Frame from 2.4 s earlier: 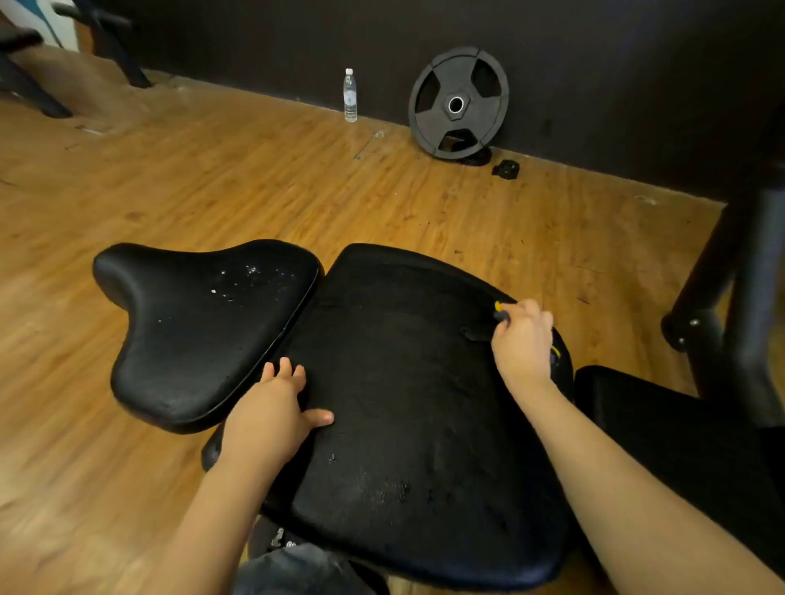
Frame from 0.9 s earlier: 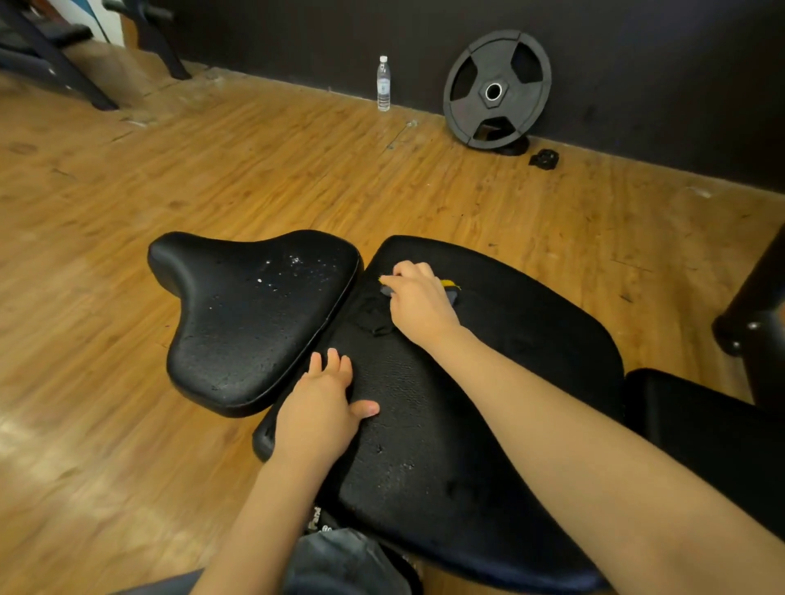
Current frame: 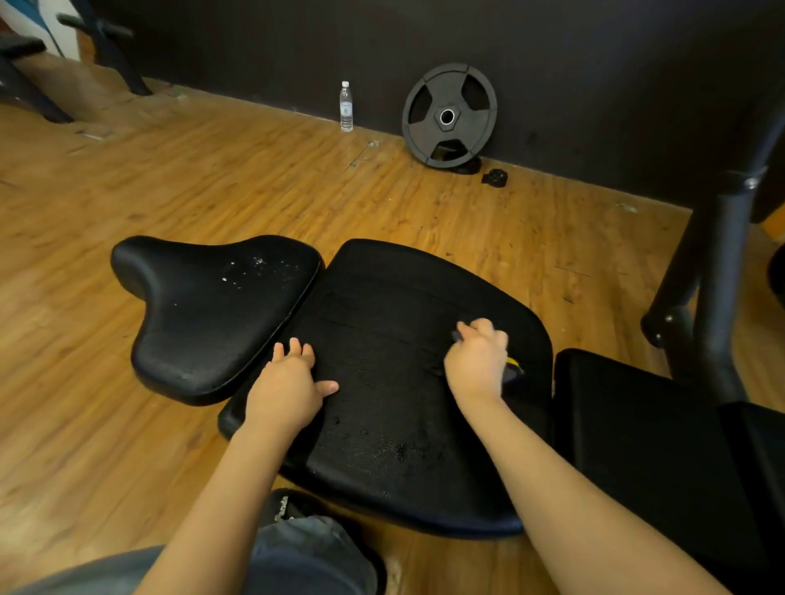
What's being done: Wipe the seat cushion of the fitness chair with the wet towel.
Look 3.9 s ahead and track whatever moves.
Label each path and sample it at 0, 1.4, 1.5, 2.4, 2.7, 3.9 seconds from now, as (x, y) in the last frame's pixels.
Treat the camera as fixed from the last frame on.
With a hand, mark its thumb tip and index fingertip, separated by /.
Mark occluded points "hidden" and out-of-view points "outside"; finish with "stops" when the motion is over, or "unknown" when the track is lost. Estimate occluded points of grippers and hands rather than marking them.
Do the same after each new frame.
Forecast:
gray and yellow towel: (488, 353) (520, 387) (516, 386) (377, 323) (484, 379) (340, 324)
right hand: (463, 338)/(462, 321) (519, 389)/(507, 375) (518, 388)/(506, 375) (330, 323)/(327, 310) (462, 370)/(452, 364) (299, 332)/(293, 322)

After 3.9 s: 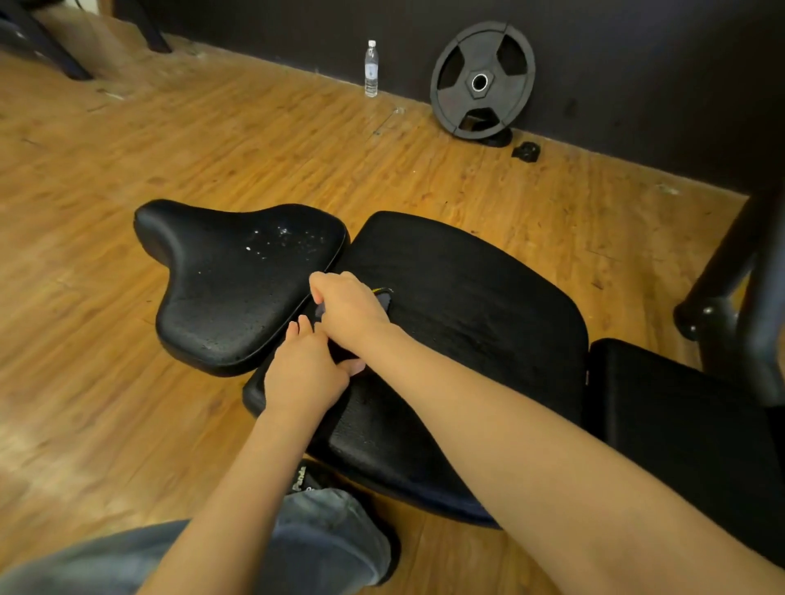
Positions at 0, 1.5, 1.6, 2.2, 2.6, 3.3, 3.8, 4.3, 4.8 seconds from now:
gray and yellow towel: (368, 302) (364, 313) (350, 309) (533, 416) (549, 434) (327, 313) (474, 405) (550, 456) (343, 344)
left hand: (358, 352)/(318, 306) (352, 377)/(314, 332) (353, 377)/(316, 328) (355, 381)/(314, 330) (356, 395)/(313, 338) (343, 408)/(284, 337) (339, 411)/(296, 363) (340, 408)/(291, 353) (322, 410)/(269, 354)
right hand: (325, 308)/(320, 297) (336, 323)/(318, 304) (318, 319)/(307, 300) (531, 416)/(521, 417) (546, 430)/(535, 433) (302, 317)/(298, 318) (478, 401)/(463, 410) (545, 456)/(532, 457) (313, 347)/(307, 340)

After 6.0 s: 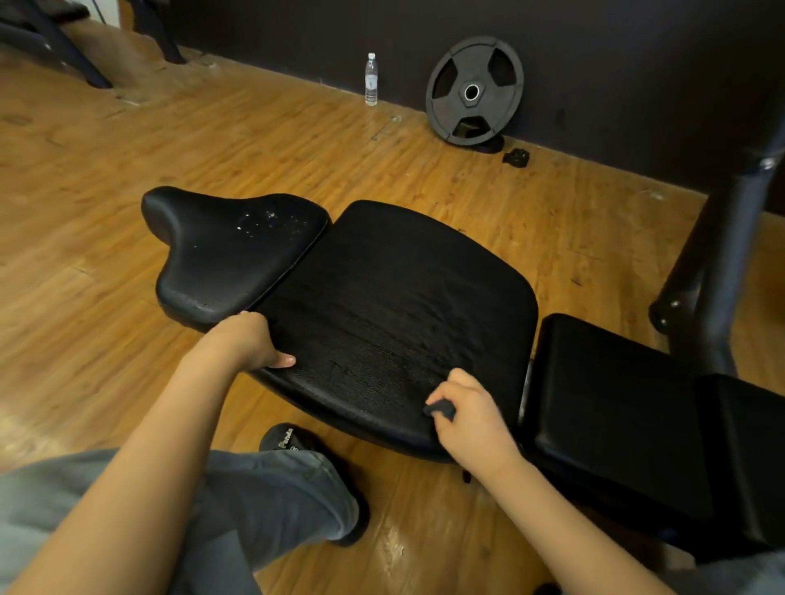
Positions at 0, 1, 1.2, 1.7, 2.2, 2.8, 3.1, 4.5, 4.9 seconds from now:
gray and yellow towel: (442, 409) (350, 362) (454, 426) (411, 430) (268, 330) (363, 321) (390, 232) (500, 287) (334, 329)
left hand: (295, 356)/(261, 323) (270, 361)/(260, 324) (265, 358)/(263, 336) (249, 353)/(246, 350) (221, 343)/(232, 340) (306, 302)/(294, 273) (319, 308)/(308, 277) (328, 339)/(317, 298) (304, 336)/(283, 276)
right hand: (442, 410)/(428, 409) (335, 361)/(323, 364) (449, 425)/(436, 424) (406, 428)/(397, 426) (241, 331)/(241, 334) (341, 356)/(330, 334) (405, 233)/(389, 221) (514, 300)/(494, 279) (327, 352)/(299, 334)

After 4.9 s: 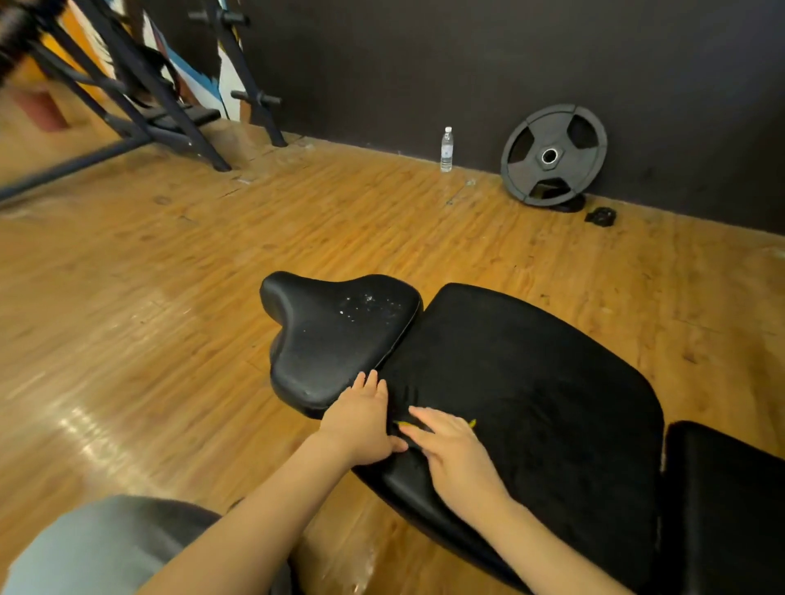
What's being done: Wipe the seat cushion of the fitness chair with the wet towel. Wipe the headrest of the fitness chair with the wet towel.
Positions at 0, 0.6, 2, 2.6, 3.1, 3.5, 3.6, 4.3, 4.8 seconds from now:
gray and yellow towel: (435, 428) (436, 427) (444, 338) (420, 320) (410, 300) (363, 365) (346, 381) (414, 301) (351, 372)
left hand: (406, 435)/(385, 368) (369, 431)/(327, 378) (360, 412)/(319, 358) (365, 400)/(301, 371) (364, 399)/(303, 369) (364, 400)/(303, 370) (361, 399)/(304, 369) (337, 405)/(289, 357) (333, 409)/(289, 359)
right hand: (429, 454)/(400, 431) (434, 444)/(410, 429) (460, 343)/(438, 324) (418, 320)/(413, 313) (414, 299)/(413, 297) (368, 361)/(358, 360) (351, 384)/(342, 376) (421, 301)/(413, 299) (353, 369)/(342, 366)

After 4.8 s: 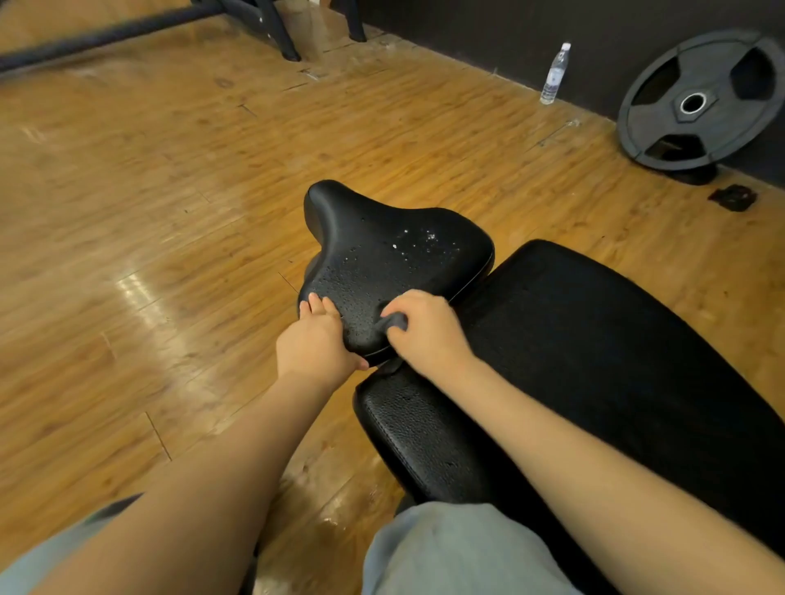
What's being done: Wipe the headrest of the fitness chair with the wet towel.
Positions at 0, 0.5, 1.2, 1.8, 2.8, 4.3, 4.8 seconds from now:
gray and yellow towel: (394, 323) (482, 247) (355, 335) (411, 270) (360, 335) (467, 220) (344, 315)
left hand: (363, 360)/(323, 289) (364, 360)/(320, 286) (344, 335)/(325, 287) (365, 360)/(323, 287) (364, 360)/(300, 296) (367, 354)/(295, 287) (353, 339)/(297, 290)
right hand: (397, 321)/(384, 313) (489, 249)/(479, 244) (355, 337)/(347, 334) (417, 269)/(406, 265) (365, 338)/(350, 331) (479, 224)/(472, 221) (352, 308)/(337, 302)

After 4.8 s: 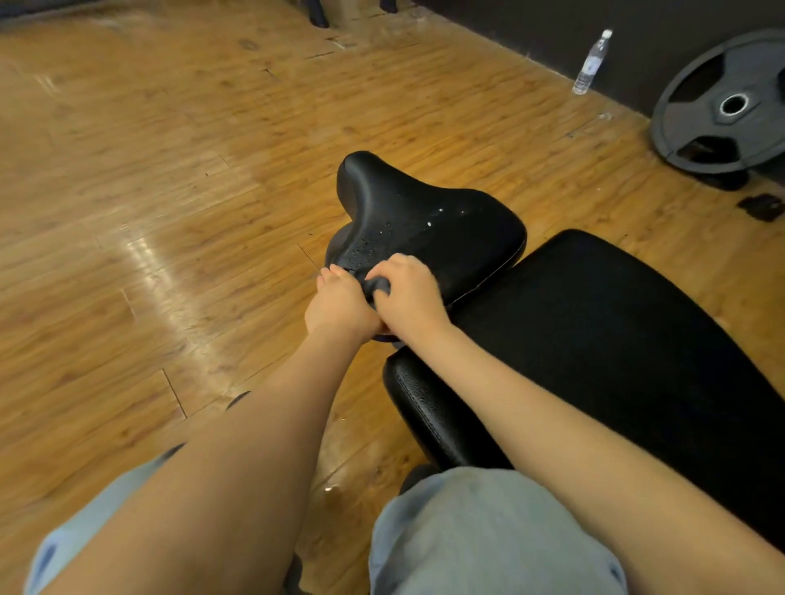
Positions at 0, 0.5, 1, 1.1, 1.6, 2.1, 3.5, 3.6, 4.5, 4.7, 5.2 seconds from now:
gray and yellow towel: (377, 287) (381, 281) (503, 208) (495, 215) (390, 297) (508, 214) (448, 207) (417, 227) (415, 210) (379, 253) (398, 204)
left hand: (382, 312)/(329, 259) (390, 324)/(331, 267) (395, 326)/(329, 261) (396, 327)/(329, 259) (389, 323)/(328, 263) (395, 329)/(329, 260) (396, 330)/(329, 256) (396, 330)/(329, 256) (395, 326)/(332, 246) (392, 329)/(335, 242) (391, 328)/(342, 237)
right hand: (385, 281)/(370, 274) (385, 283)/(379, 276) (505, 211)/(509, 205) (497, 217)/(499, 211) (399, 296)/(391, 294) (523, 221)/(524, 211) (456, 211)/(448, 208) (428, 226)/(418, 225) (421, 212)/(413, 210) (381, 255)/(371, 253) (405, 206)/(398, 204)

